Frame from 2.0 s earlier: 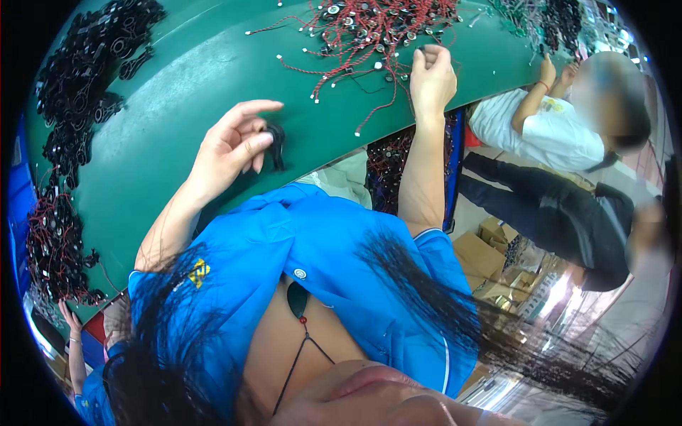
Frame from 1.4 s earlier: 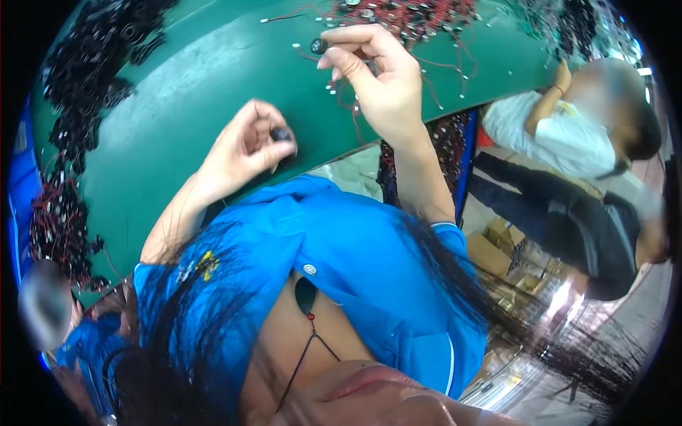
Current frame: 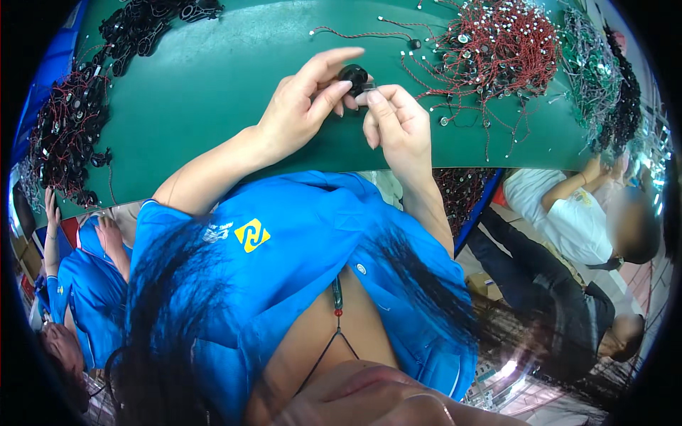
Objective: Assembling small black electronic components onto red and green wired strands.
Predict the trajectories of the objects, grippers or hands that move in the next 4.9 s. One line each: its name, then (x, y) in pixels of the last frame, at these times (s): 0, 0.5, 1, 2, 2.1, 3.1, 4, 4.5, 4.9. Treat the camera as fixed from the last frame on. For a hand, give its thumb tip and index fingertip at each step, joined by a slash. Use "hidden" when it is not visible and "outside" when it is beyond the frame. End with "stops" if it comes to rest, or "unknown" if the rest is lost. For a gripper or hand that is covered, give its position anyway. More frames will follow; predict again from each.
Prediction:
black plastic housing: (353, 78) (353, 79) (354, 88) (370, 99) (381, 107) hidden hidden hidden hidden
small round speaker with red twisted wire: (369, 87) (358, 92) (358, 97) (372, 102) (384, 109) hidden hidden hidden hidden
black plastic housing: hidden hidden hidden hidden hidden (285, 42) (329, 54) (338, 88) (344, 79)
small round speaker with red twisted wire: (415, 44) (415, 44) (415, 44) (415, 44) (415, 44) hidden (515, 31) (346, 80) (347, 89)
left hand: (343, 83)/(361, 61) (338, 85)/(358, 63) (349, 101)/(362, 77) (352, 94)/(361, 66) (334, 70)/(345, 42) (271, 41)/(287, 16) (339, 59)/(334, 37) (335, 90)/(348, 74) (336, 84)/(344, 70)
right hand: (373, 94)/(361, 102) (369, 95)/(352, 106) (362, 100)/(352, 114) (375, 121)/(382, 120) (394, 128)/(400, 126) (382, 45)/(399, 46) (494, 35)/(507, 21) (356, 85)/(360, 90) (354, 100)/(359, 101)

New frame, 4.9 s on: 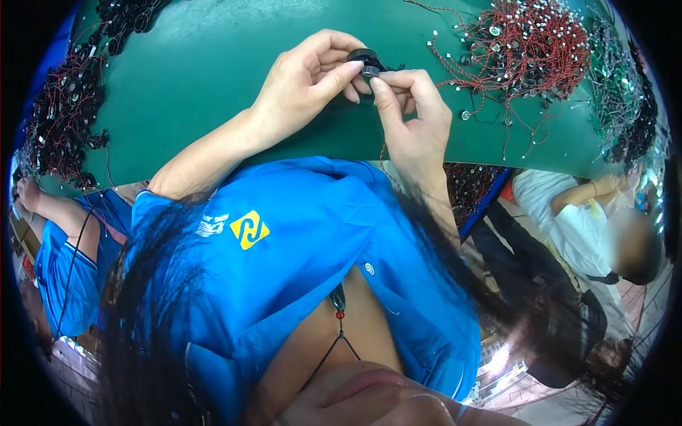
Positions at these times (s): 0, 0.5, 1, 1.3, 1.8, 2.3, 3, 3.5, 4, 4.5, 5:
black plastic housing: (365, 60) (368, 66) (358, 66) (356, 66) (520, 175) hidden hidden hidden hidden hidden hidden
small round speaker with red twisted wire: (370, 72) (370, 78) (360, 76) (357, 72) (521, 177) hidden hidden hidden hidden hidden hidden
black plastic housing: hidden hidden hidden hidden hidden hidden (372, 72) (372, 74) (368, 68) (315, 22) (394, 109)
small round speaker with red twisted wire: (465, 115) (465, 115) (465, 115) (465, 115) (465, 115) (465, 115) (385, 73) (376, 81) (369, 75) (310, 24) (392, 112)
left hand: (356, 65)/(366, 50) (360, 83)/(378, 51) (361, 76)/(371, 56) (358, 71)/(368, 52) outside outside (369, 69)/(386, 57) (366, 87)/(388, 60) (365, 82)/(374, 61) (311, 30)/(319, 9) (384, 115)/(401, 89)
right hand: (375, 85)/(381, 86) (375, 84)/(375, 88) (360, 89)/(378, 94) (360, 87)/(376, 97) (521, 181)/(520, 193) (469, 125)/(464, 104) (383, 97)/(391, 82) (384, 106)/(383, 93) (375, 101)/(377, 90) (386, 104)/(409, 77) (385, 123)/(400, 99)

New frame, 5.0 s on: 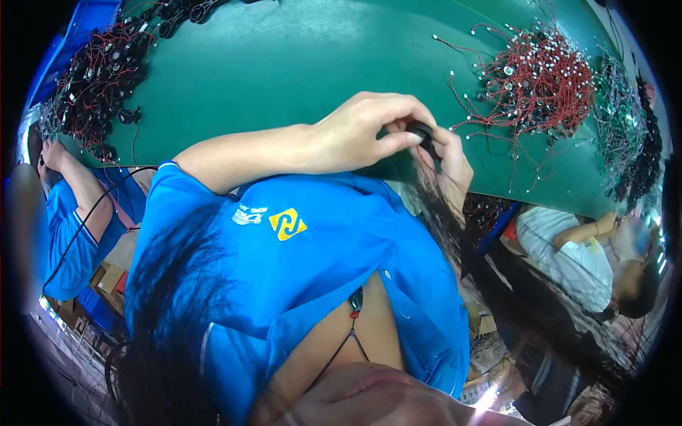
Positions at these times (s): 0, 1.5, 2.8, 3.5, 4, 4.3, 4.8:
black plastic housing: hidden (352, 25) (404, 85) (410, 92) (411, 98) (409, 99) (396, 92)
left hand: (413, 139)/(430, 118) (343, 24)/(353, 7) (395, 85)/(411, 70) (397, 100)/(414, 83) (401, 111)/(418, 88) (397, 111)/(414, 92) (393, 98)/(397, 86)
right hand: (410, 149)/(426, 128) (483, 105)/(485, 96) (411, 104)/(403, 107) (415, 110)/(405, 113) (408, 114)/(409, 121) (409, 118)/(410, 124) (393, 113)/(402, 119)

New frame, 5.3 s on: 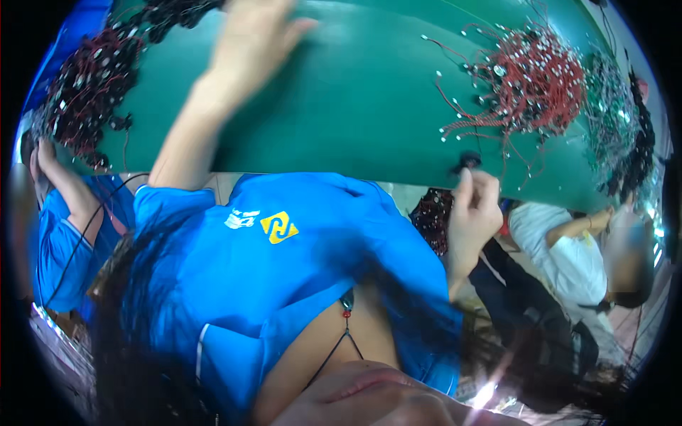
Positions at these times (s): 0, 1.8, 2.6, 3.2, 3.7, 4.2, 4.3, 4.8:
black plastic housing: hidden (381, 53) (391, 71) (373, 67) (503, 175) hidden hidden hidden
small round speaker with red twisted wire: hidden hidden (393, 80) (375, 73) (504, 177) hidden hidden hidden
black plastic housing: hidden hidden hidden hidden hidden outside (306, 2) (371, 57)
left hand: (310, 18)/outside (369, 40)/(383, 27) (380, 84)/(391, 62) (374, 73)/(374, 58) (204, 12)/outside outside (288, 16)/outside (352, 59)/(364, 42)
right hand: (465, 174)/(469, 181) (560, 59)/(562, 55) (393, 87)/(396, 95) (373, 83)/(388, 88) (500, 179)/(503, 185) (500, 98)/(506, 95) (488, 83)/(497, 78) (567, 104)/(583, 100)

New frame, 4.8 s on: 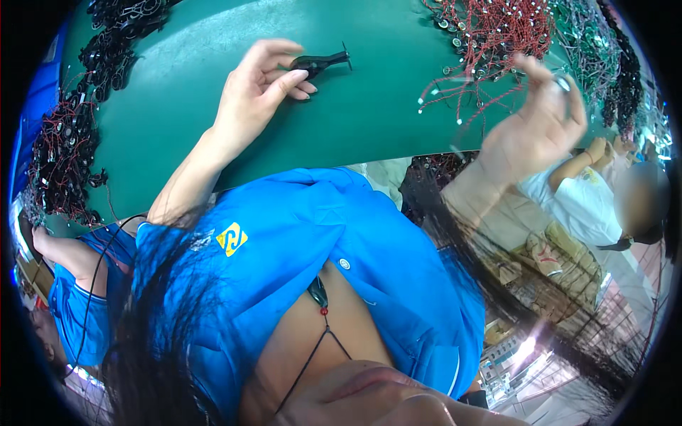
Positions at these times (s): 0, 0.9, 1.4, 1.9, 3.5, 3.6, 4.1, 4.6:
black plastic housing: (315, 64) (330, 76) (324, 81) (327, 83) hidden hidden hidden hidden
small round speaker with red twisted wire: (561, 84) (336, 86) (327, 88) (330, 88) hidden hidden hidden hidden
black plastic housing: hidden hidden hidden hidden (284, 38) (286, 39) (314, 58) (318, 71)
left hand: (296, 72)/(306, 49) (321, 88)/(333, 63) (324, 93)/(329, 66) (327, 93)/(331, 69) (275, 41)/(292, 19) (278, 41)/(294, 19) (301, 61)/(317, 43) (316, 88)/(323, 57)
right hand: (537, 79)/(557, 71) (339, 98)/(346, 100) (330, 99)/(341, 101) (334, 99)/(350, 106) outside unknown

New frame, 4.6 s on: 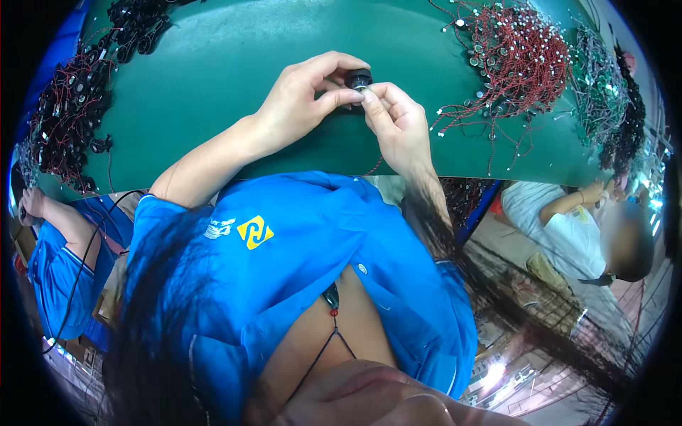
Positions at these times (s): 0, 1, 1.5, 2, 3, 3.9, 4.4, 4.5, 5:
black plastic housing: (358, 78) (420, 111) hidden hidden hidden hidden hidden hidden hidden
small round speaker with red twisted wire: (361, 88) (422, 114) hidden hidden hidden hidden hidden hidden hidden
black plastic housing: hidden hidden hidden (275, 17) (348, 88) (363, 97) (357, 89) (366, 90) hidden
left hand: (352, 94)/(365, 65) (322, 63)/(330, 32) outside (255, 18)/(258, 2) (340, 77)/(350, 63) (356, 105)/(372, 80) (359, 96)/(365, 78) (365, 98)/(373, 79) outside
right hand: (365, 95)/(359, 104) (423, 124)/(423, 126) (506, 184)/(508, 184) (487, 122)/(490, 112) unknown

